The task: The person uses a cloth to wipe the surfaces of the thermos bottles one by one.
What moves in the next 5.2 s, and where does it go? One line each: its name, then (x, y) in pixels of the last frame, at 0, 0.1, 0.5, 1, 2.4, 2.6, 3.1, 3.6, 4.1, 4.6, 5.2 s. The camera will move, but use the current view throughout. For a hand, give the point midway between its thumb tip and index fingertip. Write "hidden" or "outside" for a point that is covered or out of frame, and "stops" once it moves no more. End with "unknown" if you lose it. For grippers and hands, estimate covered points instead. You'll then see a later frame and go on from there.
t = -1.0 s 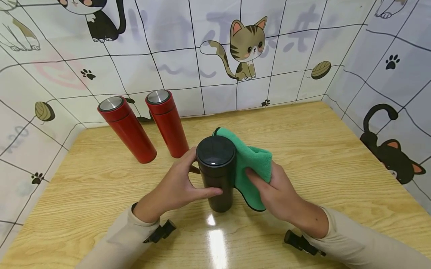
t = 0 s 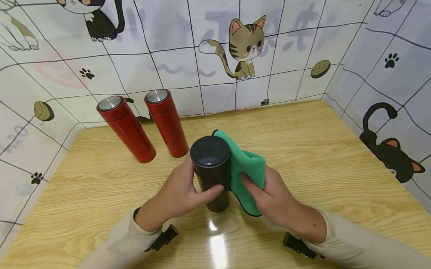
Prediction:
black thermos bottle: (213, 176) (213, 176) (212, 178) (214, 179) (214, 176) (214, 175) (216, 176) (218, 179) (212, 173) (197, 167) (190, 167)
green cleaning cloth: (244, 170) (245, 170) (245, 170) (246, 169) (245, 178) (244, 180) (247, 179) (252, 166) (253, 166) (253, 165) (241, 159)
left hand: (220, 169) (222, 170) (224, 170) (220, 170) (215, 168) (214, 168) (224, 165) (228, 169) (223, 167) (218, 161) (213, 158)
right hand: (240, 165) (241, 166) (241, 166) (242, 164) (238, 164) (235, 167) (237, 166) (247, 163) (250, 165) (252, 161) (246, 158)

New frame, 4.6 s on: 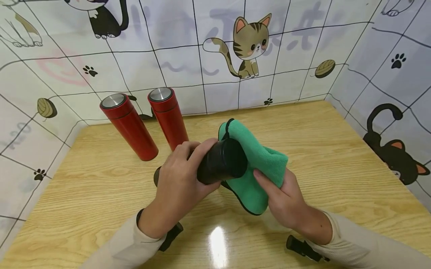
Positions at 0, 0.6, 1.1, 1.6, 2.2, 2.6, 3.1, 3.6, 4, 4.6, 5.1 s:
black thermos bottle: (201, 167) (193, 167) (194, 172) (189, 170) (189, 171) (189, 172) (194, 177) (201, 174) (212, 174) (199, 178) (178, 165)
green cleaning cloth: (257, 165) (245, 159) (246, 160) (239, 160) (241, 161) (234, 167) (242, 162) (256, 170) (253, 182) (242, 190) (237, 194)
left hand: (221, 160) (216, 157) (220, 163) (217, 161) (216, 158) (215, 160) (220, 166) (224, 165) (224, 166) (215, 163) (185, 147)
right hand: (256, 161) (251, 158) (250, 160) (248, 165) (247, 163) (243, 175) (248, 163) (257, 161) (248, 167) (235, 174) (234, 174)

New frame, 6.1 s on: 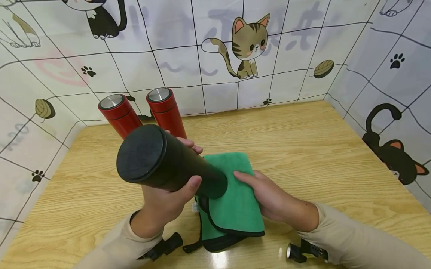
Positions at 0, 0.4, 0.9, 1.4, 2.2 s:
black thermos bottle: (176, 166) (176, 165) (179, 128) (211, 116) (212, 118)
green cleaning cloth: (232, 200) (232, 199) (224, 206) (228, 210) (229, 210)
left hand: (188, 153) (185, 152) (187, 114) (220, 97) (221, 100)
right hand: (231, 175) (231, 175) (228, 187) (239, 190) (240, 185)

